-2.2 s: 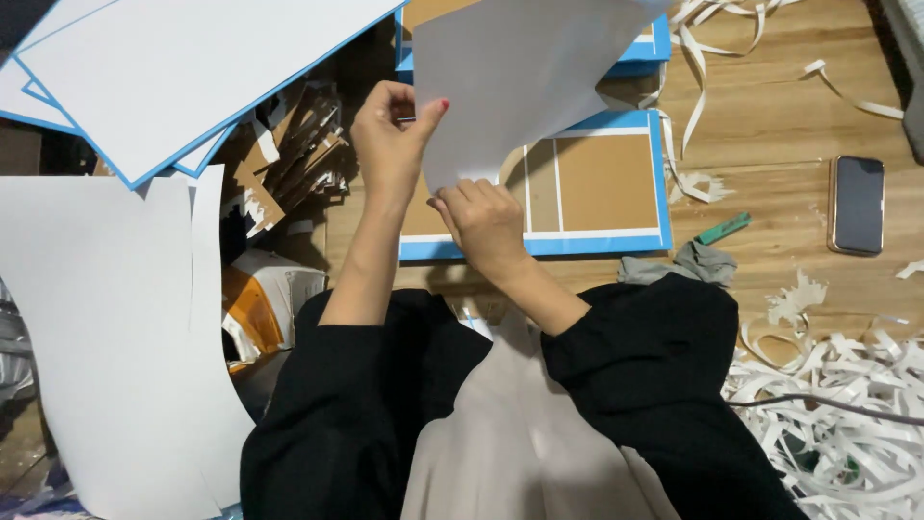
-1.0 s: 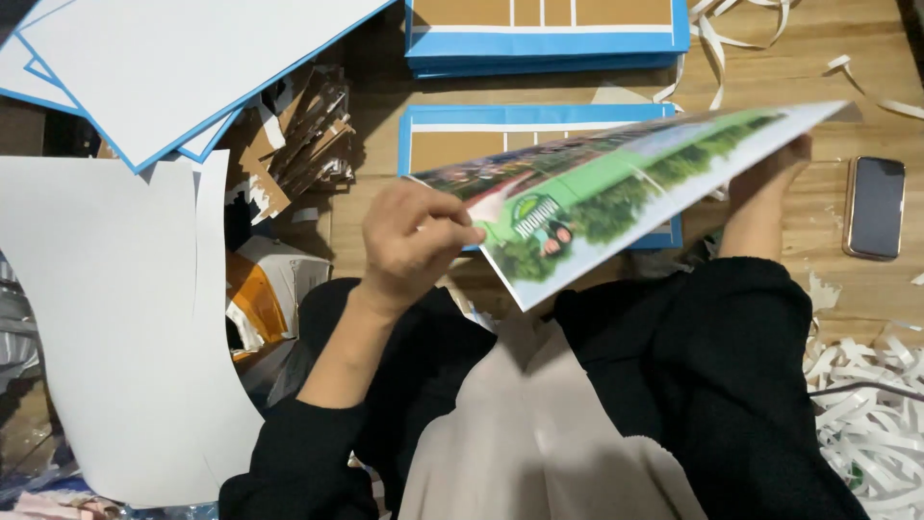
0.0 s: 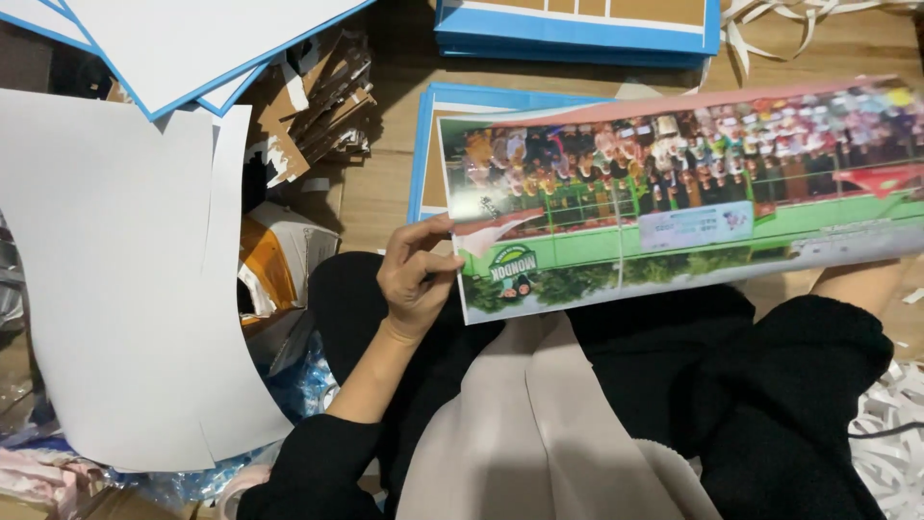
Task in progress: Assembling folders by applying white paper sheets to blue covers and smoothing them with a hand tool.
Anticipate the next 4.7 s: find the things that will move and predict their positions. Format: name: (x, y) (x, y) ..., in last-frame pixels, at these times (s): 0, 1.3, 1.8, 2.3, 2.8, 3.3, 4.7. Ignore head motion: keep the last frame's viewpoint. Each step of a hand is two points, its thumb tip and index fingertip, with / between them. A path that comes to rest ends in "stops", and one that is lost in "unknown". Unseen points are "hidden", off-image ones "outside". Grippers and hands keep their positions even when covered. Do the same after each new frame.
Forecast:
printed group photo sheet with white back: (686, 191) (876, 136) (842, 127) (830, 118) (824, 123) (829, 135) (829, 135)
left hand: (463, 249)/(462, 254) (447, 216)/(444, 183) (446, 222)/(443, 190) (445, 223)/(442, 192) (442, 224)/(438, 188) (435, 240)/(420, 210) (414, 240)/(396, 211)
right hand: outside/(889, 118) (797, 204)/(805, 201) (751, 185)/(750, 186) (735, 169)/(711, 179) (865, 127)/outside (739, 163)/(758, 154) (660, 283)/(692, 265)

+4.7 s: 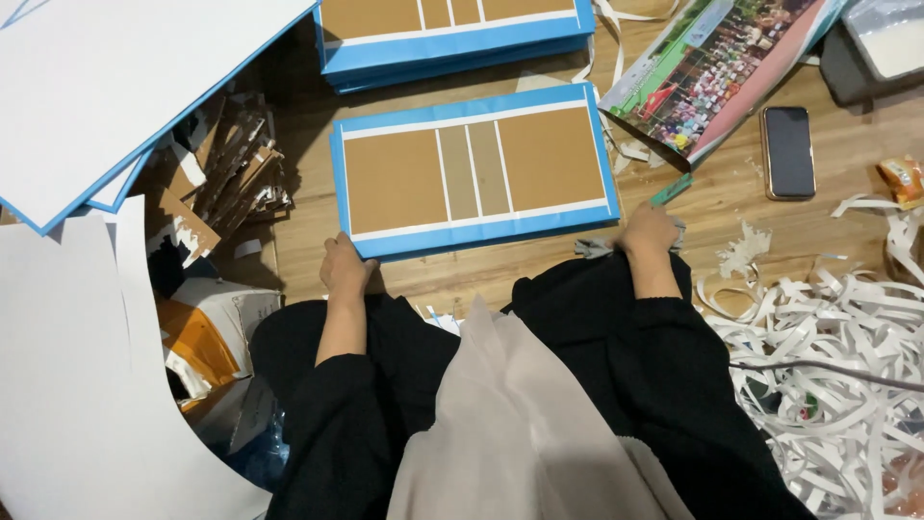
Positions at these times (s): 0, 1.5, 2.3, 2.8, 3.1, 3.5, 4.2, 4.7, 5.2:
left hand: (372, 264)/(347, 241) (373, 260)/(347, 245) (367, 257)/(347, 245) (371, 262)/(342, 242) (371, 259)/(343, 241) (368, 248)/(346, 239) (348, 207)/(335, 213) (354, 207)/(338, 215) (366, 225)/(333, 218)
right hand: (615, 242)/(640, 218) (642, 217)/(646, 218) (596, 220)/(614, 209) (598, 222)/(612, 206) (589, 226)/(616, 206) (591, 220)/(618, 205) (597, 157)/(607, 161) (583, 154)/(591, 160) (581, 176)/(599, 163)

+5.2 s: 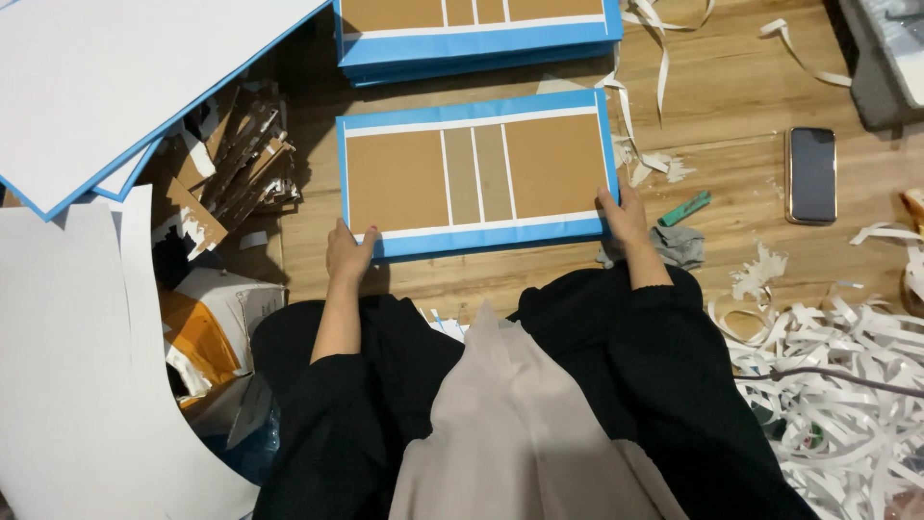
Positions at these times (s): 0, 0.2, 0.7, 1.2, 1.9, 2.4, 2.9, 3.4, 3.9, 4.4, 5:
left hand: (373, 229)/(340, 221) (377, 244)/(338, 226) (379, 254)/(340, 229) stops
right hand: (594, 187)/(614, 174) (586, 198)/(617, 175) (581, 202)/(618, 176) (583, 197)/(618, 179) stops

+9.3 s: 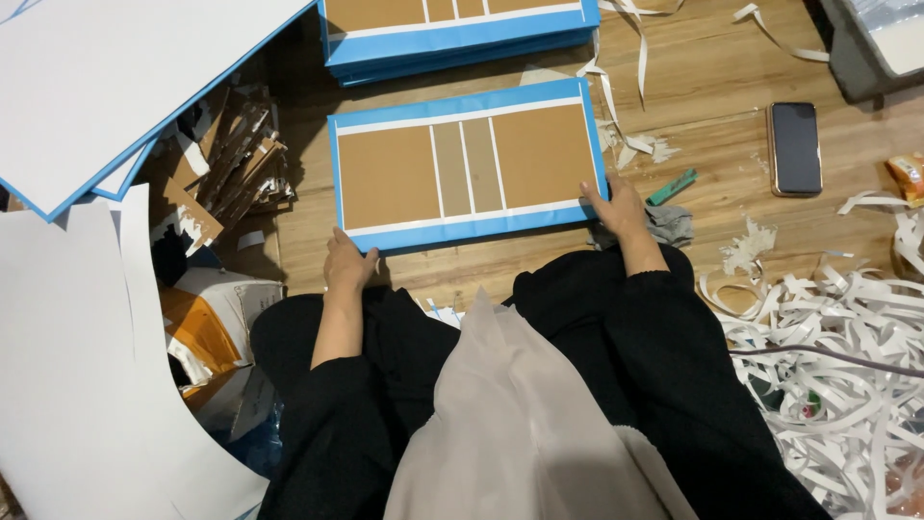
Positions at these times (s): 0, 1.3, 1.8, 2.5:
left hand: (372, 250)/(335, 230) (347, 225)/(337, 233) (363, 232)/(338, 231) (366, 240)/(335, 232)
right hand: (582, 183)/(606, 177) (589, 160)/(597, 172) (562, 189)/(601, 166) (557, 225)/(600, 161)

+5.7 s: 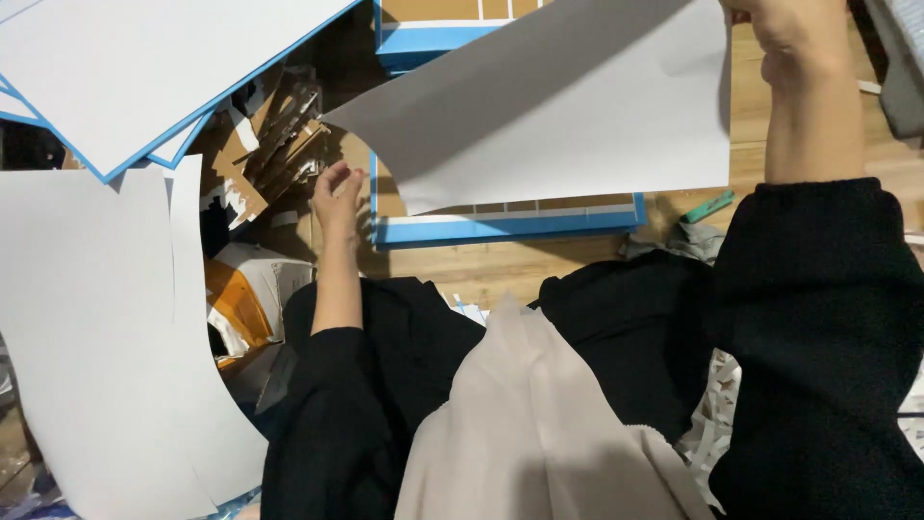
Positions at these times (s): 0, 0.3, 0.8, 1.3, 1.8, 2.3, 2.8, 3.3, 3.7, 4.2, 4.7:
glossy white paper sheet: (563, 113) (573, 109) (574, 117) (487, 196) (493, 181) stops
left hand: (358, 171)/(339, 160) (384, 156)/(367, 143) (370, 127)/(367, 125) (354, 187)/(346, 192) (365, 180)/(360, 190) (367, 184)/(363, 191) (372, 177)/(369, 187) (375, 180)/(372, 190) (373, 187)/(369, 193) stops
right hand: (751, 10)/outside (725, 5)/outside (781, 40)/(809, 9) (618, 150)/(626, 150) (615, 139)/(623, 140) (617, 142)/(628, 143) (619, 142)/(628, 142) (621, 145)/(629, 140) (617, 151)/(626, 145) (618, 147)/(624, 140) (622, 139)/(625, 138)

